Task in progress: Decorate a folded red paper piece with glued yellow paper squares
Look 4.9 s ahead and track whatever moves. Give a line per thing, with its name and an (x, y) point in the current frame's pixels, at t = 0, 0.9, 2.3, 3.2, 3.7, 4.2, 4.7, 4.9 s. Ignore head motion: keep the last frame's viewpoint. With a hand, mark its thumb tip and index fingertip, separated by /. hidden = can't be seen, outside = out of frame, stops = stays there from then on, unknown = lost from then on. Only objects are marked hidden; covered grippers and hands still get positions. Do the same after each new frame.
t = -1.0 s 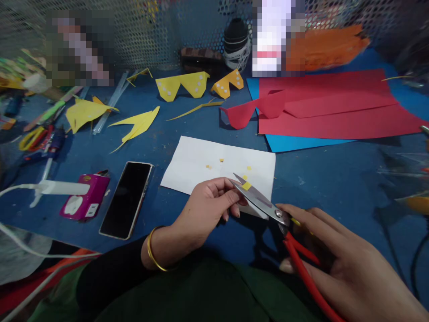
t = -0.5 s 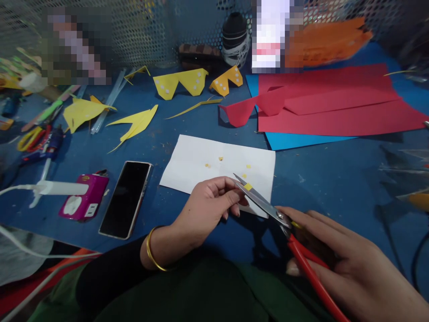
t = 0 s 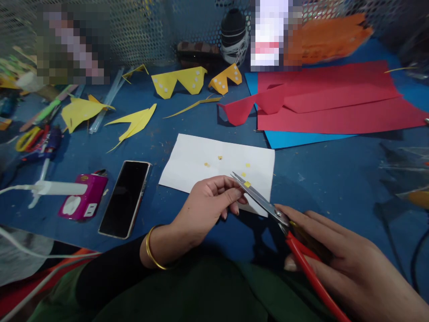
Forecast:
short yellow paper strip: (245, 186) (242, 184) (243, 184) (238, 180) (240, 183) stops
left hand: (245, 188)/(244, 197) (241, 187)/(240, 186) (244, 188)/(243, 196) (239, 183)/(234, 180) (240, 186)/(235, 182) (244, 186)/(242, 194) stops
right hand: (284, 248)/(270, 210) (278, 256)/(271, 204) (285, 244)/(270, 207) (279, 256)/(270, 206) (285, 248)/(271, 208) (286, 246)/(271, 209) (286, 252)/(272, 211) (285, 253)/(271, 212)

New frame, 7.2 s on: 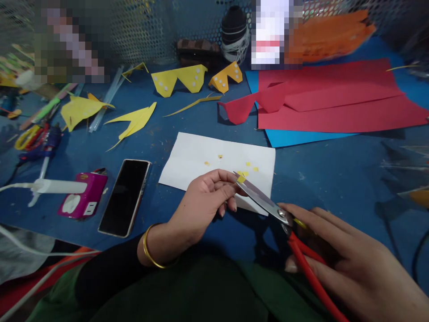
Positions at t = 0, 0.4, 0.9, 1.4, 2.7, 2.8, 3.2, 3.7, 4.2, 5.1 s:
left hand: (240, 183)/(238, 183) (241, 186)/(240, 186) (242, 183)/(241, 187) (242, 183)/(241, 193) (240, 183)/(237, 185) (240, 184)/(237, 185) (240, 185)/(239, 186) (246, 185)/(241, 192) (245, 184)/(242, 192) (238, 184)/(240, 186)
right hand: (283, 249)/(272, 210) (287, 249)/(273, 211) (292, 244)/(275, 209) (291, 242)/(274, 210) (285, 251)/(272, 216) (286, 249)/(272, 213) (290, 247)/(272, 214) (289, 242)/(273, 207) (290, 245)/(274, 209) (285, 257)/(272, 212)

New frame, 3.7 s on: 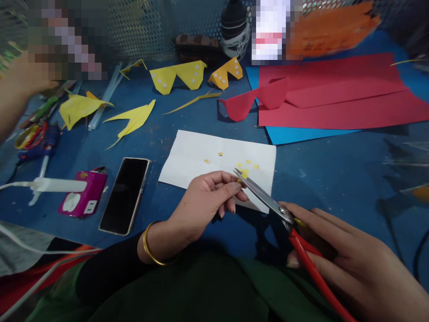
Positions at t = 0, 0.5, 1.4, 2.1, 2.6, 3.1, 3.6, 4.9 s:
red and yellow handled scissors: (288, 217) (288, 217) (288, 218) (287, 219) (286, 219) (307, 204) (320, 199) (312, 202)
short yellow paper strip: (241, 180) (241, 179) (239, 177) (243, 179) (243, 179) (222, 162) (215, 169) hidden
left hand: (246, 182)/(242, 189) (245, 182)/(242, 190) (238, 182)/(240, 183) (241, 184)/(241, 186) (243, 184)/(241, 186) (226, 164)/(224, 162) (222, 163)/(224, 158) (196, 99)/(193, 98)
right hand: (289, 239)/(273, 205) (291, 242)/(275, 206) (286, 254)/(273, 209) (289, 247)/(272, 211) (292, 244)/(273, 210) (303, 235)/(301, 194) (308, 220)/(316, 189) (314, 216)/(327, 199)

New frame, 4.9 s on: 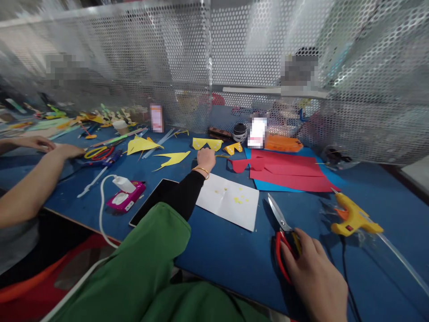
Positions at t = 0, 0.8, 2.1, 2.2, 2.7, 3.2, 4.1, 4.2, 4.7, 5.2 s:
red and yellow handled scissors: (285, 230) (289, 211) (271, 214) (272, 214) (275, 227) (277, 227) (273, 229) stops
long yellow paper strip: (219, 157) (246, 190) (254, 212) (257, 214) (261, 211) (263, 217) stops
left hand: (218, 156)/(215, 155) (248, 194)/(247, 190) (248, 191)/(245, 192) (246, 189)/(244, 190) (251, 192)/(249, 193) (255, 196)/(248, 196) (258, 198)/(251, 198) stops
right hand: (285, 238)/(294, 230) (272, 225)/(278, 207) (257, 226)/(263, 212) (259, 227)/(268, 212) (267, 242)/(270, 219) (269, 242)/(272, 220) (266, 241)/(270, 220) (268, 241)/(271, 221) (267, 242)/(273, 223) (270, 241)/(271, 225)

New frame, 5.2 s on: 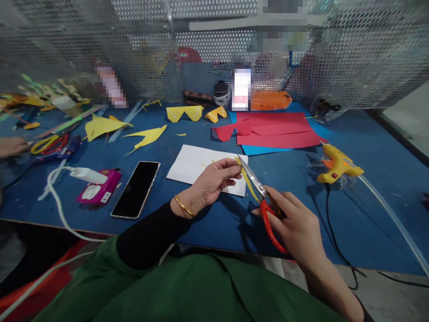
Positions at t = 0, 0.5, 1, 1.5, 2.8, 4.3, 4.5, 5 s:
red and yellow handled scissors: (263, 194) (283, 196) (279, 205) (278, 211) (268, 170) (259, 193) stops
long yellow paper strip: (249, 184) (238, 194) (222, 198) (223, 202) (213, 186) (217, 191) stops
left hand: (244, 168)/(239, 168) (245, 170)/(241, 168) (249, 175)/(250, 179) (250, 184)/(251, 190) (233, 169)/(230, 167) (234, 173)/(235, 175) stops
right hand: (259, 204)/(260, 189) (276, 211)/(277, 190) (271, 223)/(271, 200) (273, 229)/(270, 208) (258, 189)/(261, 167) (254, 207)/(252, 194) stops

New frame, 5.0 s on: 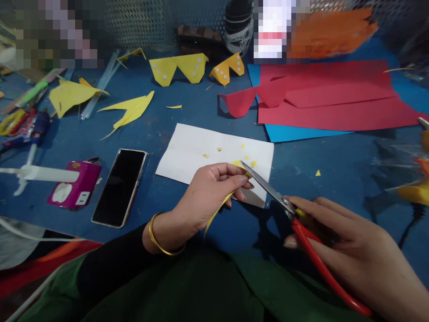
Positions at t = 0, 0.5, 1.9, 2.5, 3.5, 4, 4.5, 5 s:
red and yellow handled scissors: (291, 210) (296, 207) (290, 212) (301, 203) (293, 208) (295, 207) (294, 206) (294, 210)
long yellow paper strip: (223, 202) (224, 197) (240, 173) (243, 168) (243, 170) (244, 168) (247, 167) (245, 171)
left hand: (248, 177)/(249, 179) (247, 174)/(244, 162) (246, 177)/(246, 164) (248, 172)/(246, 160) (249, 175)/(249, 160) (248, 173)/(249, 162) (246, 171)/(249, 179) (248, 174)/(250, 178)
right hand: (282, 237)/(276, 205) (283, 246)/(283, 202) (286, 236)/(276, 206) (286, 240)/(286, 195) (289, 237)/(282, 201) (290, 236)/(284, 198) (283, 242)/(283, 200) (282, 244)/(277, 206)

